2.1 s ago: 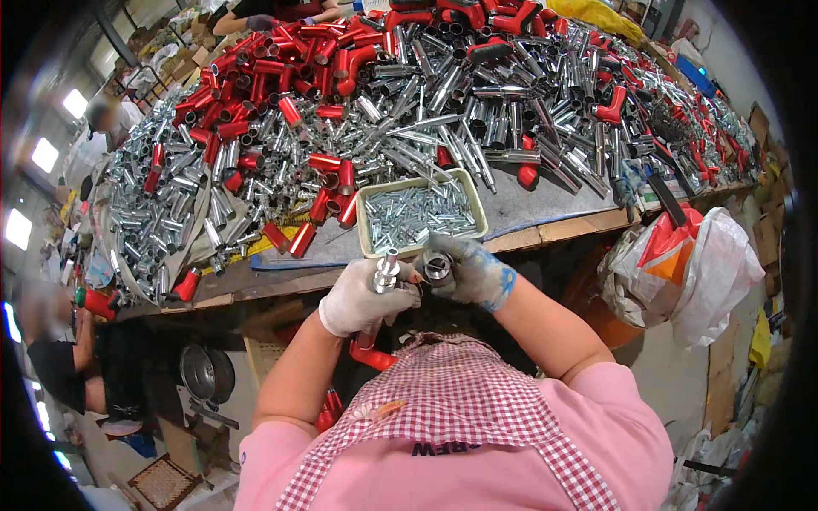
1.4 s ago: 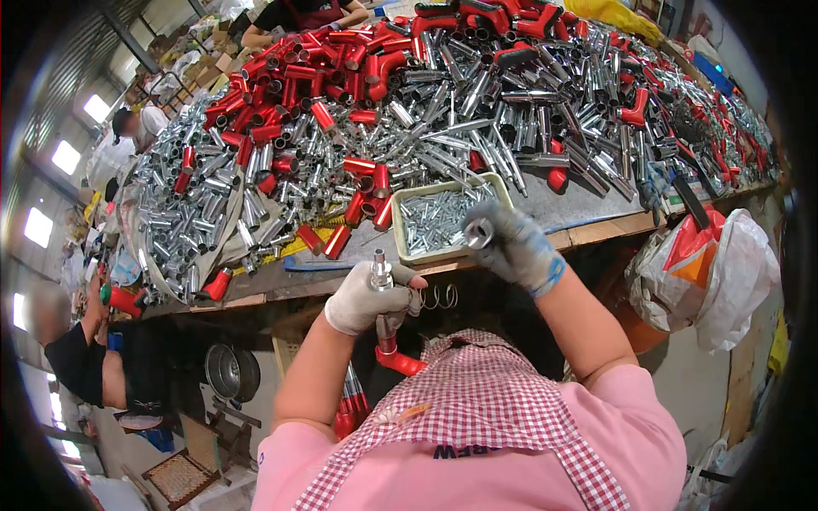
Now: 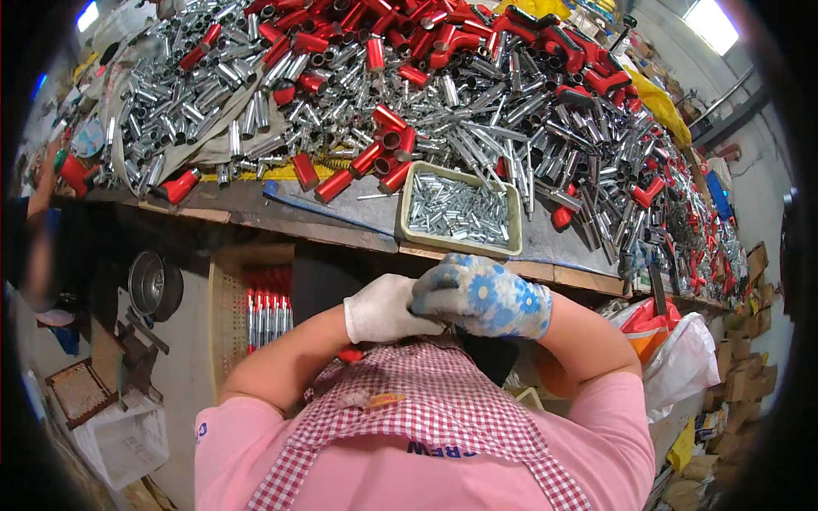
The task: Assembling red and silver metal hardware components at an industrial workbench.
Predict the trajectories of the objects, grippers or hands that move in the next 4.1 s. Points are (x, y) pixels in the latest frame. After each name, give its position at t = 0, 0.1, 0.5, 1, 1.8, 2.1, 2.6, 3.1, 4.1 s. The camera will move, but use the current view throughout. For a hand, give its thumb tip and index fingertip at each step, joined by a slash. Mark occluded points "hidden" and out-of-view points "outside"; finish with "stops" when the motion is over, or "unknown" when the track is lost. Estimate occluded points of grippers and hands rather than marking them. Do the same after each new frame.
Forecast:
red-handled silver nail gun: (383, 330) (379, 331) (381, 334) (379, 330) (356, 293) (416, 313) (449, 322) (419, 321) (420, 320)
short silver muzzle sleeve: (428, 304) (427, 300) (427, 308) (427, 301) (354, 224) (347, 279) hidden hidden (366, 286)
left hand: (445, 330)/(434, 311) (436, 331)/(421, 314) (435, 334)/(418, 317) (435, 329)/(418, 314) (384, 250)/(378, 267) (371, 274)/(385, 281) (453, 316)/(457, 326) (423, 308)/(430, 313) (361, 270)/(367, 268)
right hand: (440, 320)/(421, 307) (435, 323)/(427, 296) (451, 302)/(438, 254) (442, 294)/(434, 261) (448, 335)/(442, 267) (460, 357)/(453, 318) (456, 325)/(451, 325) (412, 305)/(411, 304) (472, 362)/(442, 337)

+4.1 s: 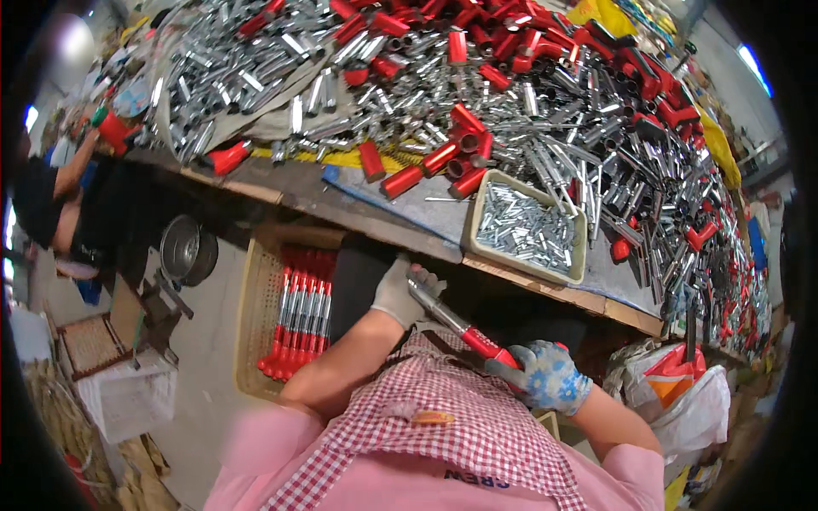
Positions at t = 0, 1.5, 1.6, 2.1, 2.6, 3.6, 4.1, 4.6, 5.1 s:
red-handled silver nail gun: (468, 332) (360, 303) (359, 299) (356, 327) stops
silver inner barrel: hidden hidden hidden hidden hidden (526, 306) (557, 326) (624, 266) (583, 305)
short silver tube: hidden hidden hidden hidden hidden (462, 238) (532, 323) (624, 232) (554, 279)
left hand: (414, 269)/(421, 269) (367, 327)/(364, 329) (364, 322)/(363, 324) (338, 269)/(331, 258) (391, 227)/(388, 219) (454, 233)/(449, 202) (538, 344)/(520, 316) (492, 216)/(500, 193) (523, 284)/(540, 262)
right hand: (511, 383)/(488, 354) (429, 325)/(418, 331) (426, 327)/(415, 332) (546, 240)/(543, 227) (578, 175)/(586, 163) (529, 300)/(511, 303) (536, 338)/(553, 285) (623, 269)/(617, 256) (578, 321)/(586, 295)

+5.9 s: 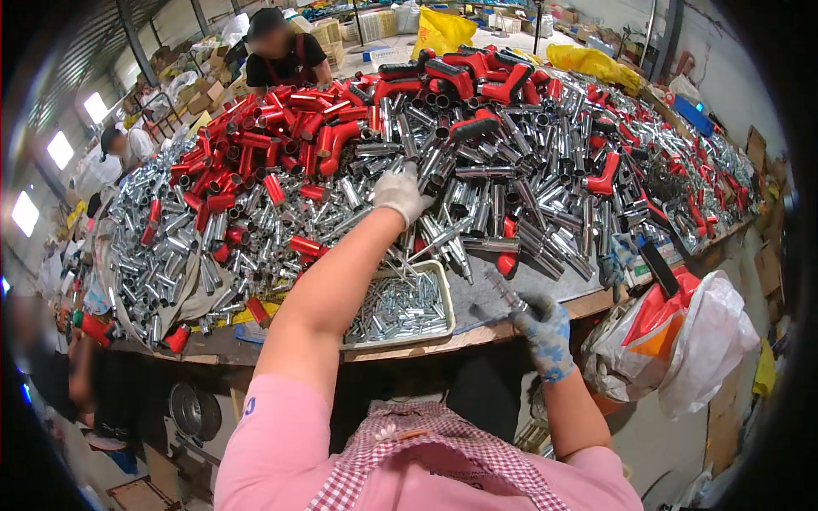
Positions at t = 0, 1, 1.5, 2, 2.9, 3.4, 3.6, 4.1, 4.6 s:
silver inner barrel: (515, 304) (414, 397) hidden hidden hidden hidden hidden hidden hidden
long chrome outer tube: hidden (385, 394) (422, 362) (412, 376) (394, 409) (406, 417) (390, 418) (377, 405) (373, 379)
left hand: (432, 197)/(414, 176) (366, 378)/(373, 380) (372, 310)/(363, 306) (371, 361)/(371, 355) (376, 405)/(365, 403) (390, 419)/(378, 411) (381, 432)/(367, 410) (358, 405)/(360, 375) (260, 314)/(256, 306)
right hand: (514, 314)/(517, 299) (404, 416)/(407, 362) (432, 387)/(433, 360) (424, 394)/(428, 364) (407, 421)/(404, 392) (408, 417)/(407, 391) (412, 422)/(394, 395) (409, 423)/(393, 394) (401, 415)/(389, 381)

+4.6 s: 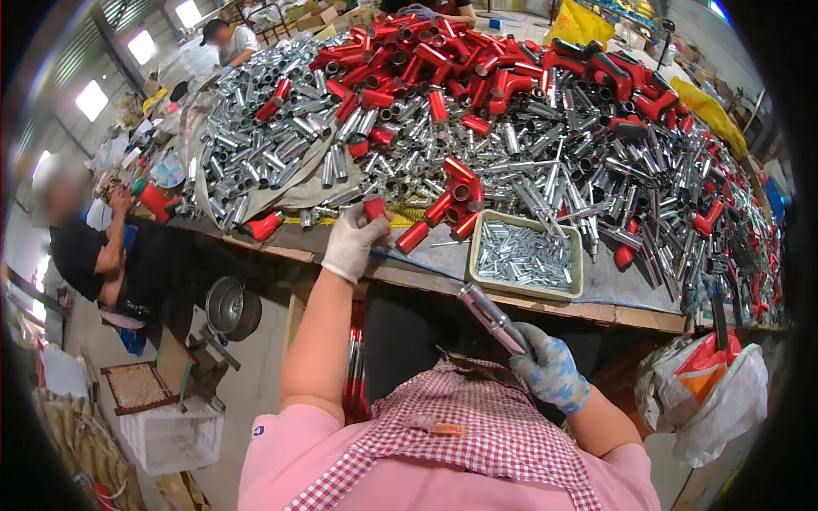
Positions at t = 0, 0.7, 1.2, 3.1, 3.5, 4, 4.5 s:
long chrome outer tube: (495, 321) (469, 316) (459, 321) (383, 326) (439, 317) (413, 316) (356, 317)
red cylindrical sleeve: (374, 211) (401, 251) (391, 297) (388, 290) (464, 298) (437, 296) (370, 298)
left hand: (384, 222)/(376, 213) (406, 274)/(412, 257) (392, 306)/(392, 277) (405, 310)/(403, 296) (477, 320)/(471, 299) (452, 306)/(444, 287) (388, 304)/(379, 297)
right hand: (512, 365)/(508, 327) (490, 360)/(482, 325) (486, 355)/(476, 321) (416, 193)/(413, 178) (530, 263)/(523, 243) (500, 279)/(486, 265) (384, 294)/(358, 268)

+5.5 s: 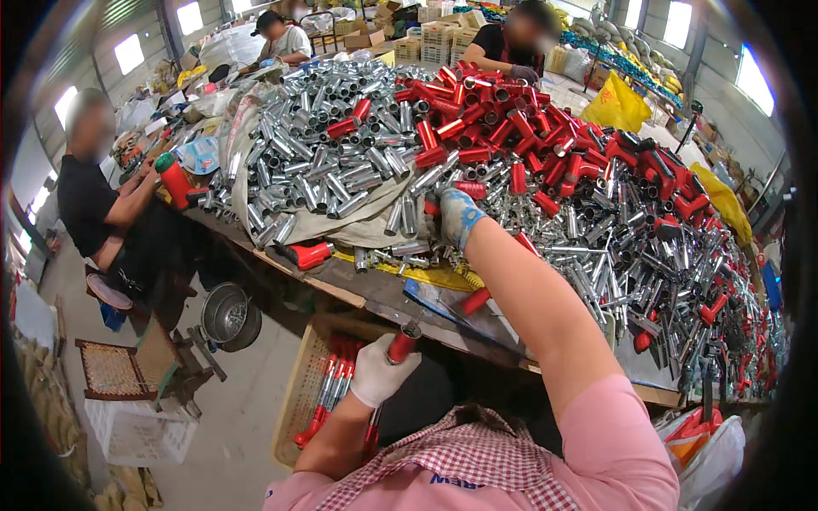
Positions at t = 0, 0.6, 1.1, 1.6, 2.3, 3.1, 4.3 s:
long chrome outer tube: (385, 372) (382, 329) (385, 300) (448, 372) (476, 432) (472, 405) (478, 370)
red cylindrical sleeve: (403, 345) (404, 302) (422, 285) (502, 384) (526, 440) (523, 418) (529, 401)
red pistol-grip handle: (432, 211) (555, 233) (585, 349) (586, 396) (594, 420) (596, 406) (562, 434)
left hand: (418, 356)/(403, 349) (414, 316)/(401, 310) (418, 303)/(412, 285) (479, 386)/(482, 373) (496, 465)/(486, 456) (499, 433)/(489, 417) (500, 385)/(496, 377)
right hand: (436, 186)/(427, 193) (590, 247)/(544, 218) (597, 355)/(572, 312) (575, 415)/(573, 382) (571, 450)/(558, 446) (569, 433)/(557, 424) (554, 427)/(546, 406)

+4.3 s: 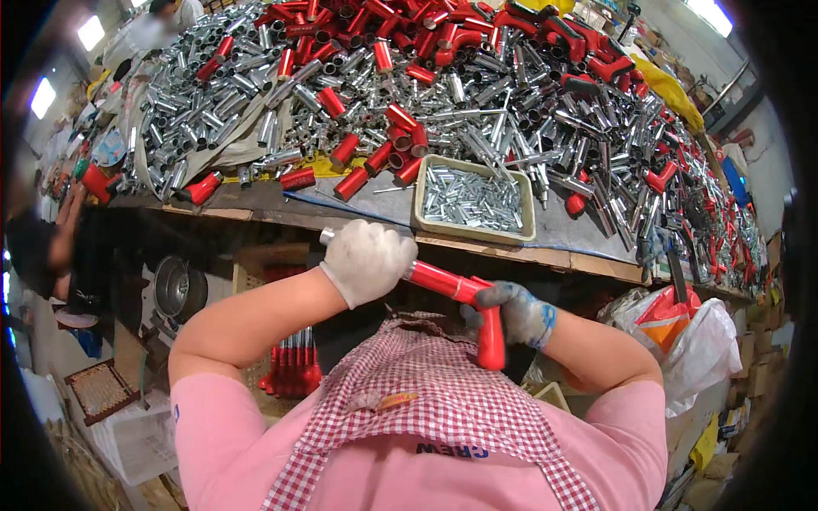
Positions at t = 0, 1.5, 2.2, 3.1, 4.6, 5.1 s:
long chrome outer tube: (367, 253) (327, 271) (352, 283) (421, 285) (410, 316) (405, 310)
red cylindrical sleeve: (435, 278) (312, 311) hidden hidden hidden hidden
red pistol-grip handle: (487, 313) (323, 326) (329, 329) hidden hidden hidden
silver stepped nozzle: hidden hidden (385, 185) (448, 273) (474, 288) (470, 281)
left hand: (396, 265)/(389, 257) (337, 272)/(353, 258) (372, 276)/(389, 256) (456, 292)/(450, 277) (448, 319)/(444, 294) (442, 319)/(436, 296)
right hand: (472, 305)/(460, 282) (361, 114)/(373, 93) (385, 174)/(378, 172) (625, 204)/(629, 213) (471, 305)/(456, 258) (475, 289)/(467, 245)

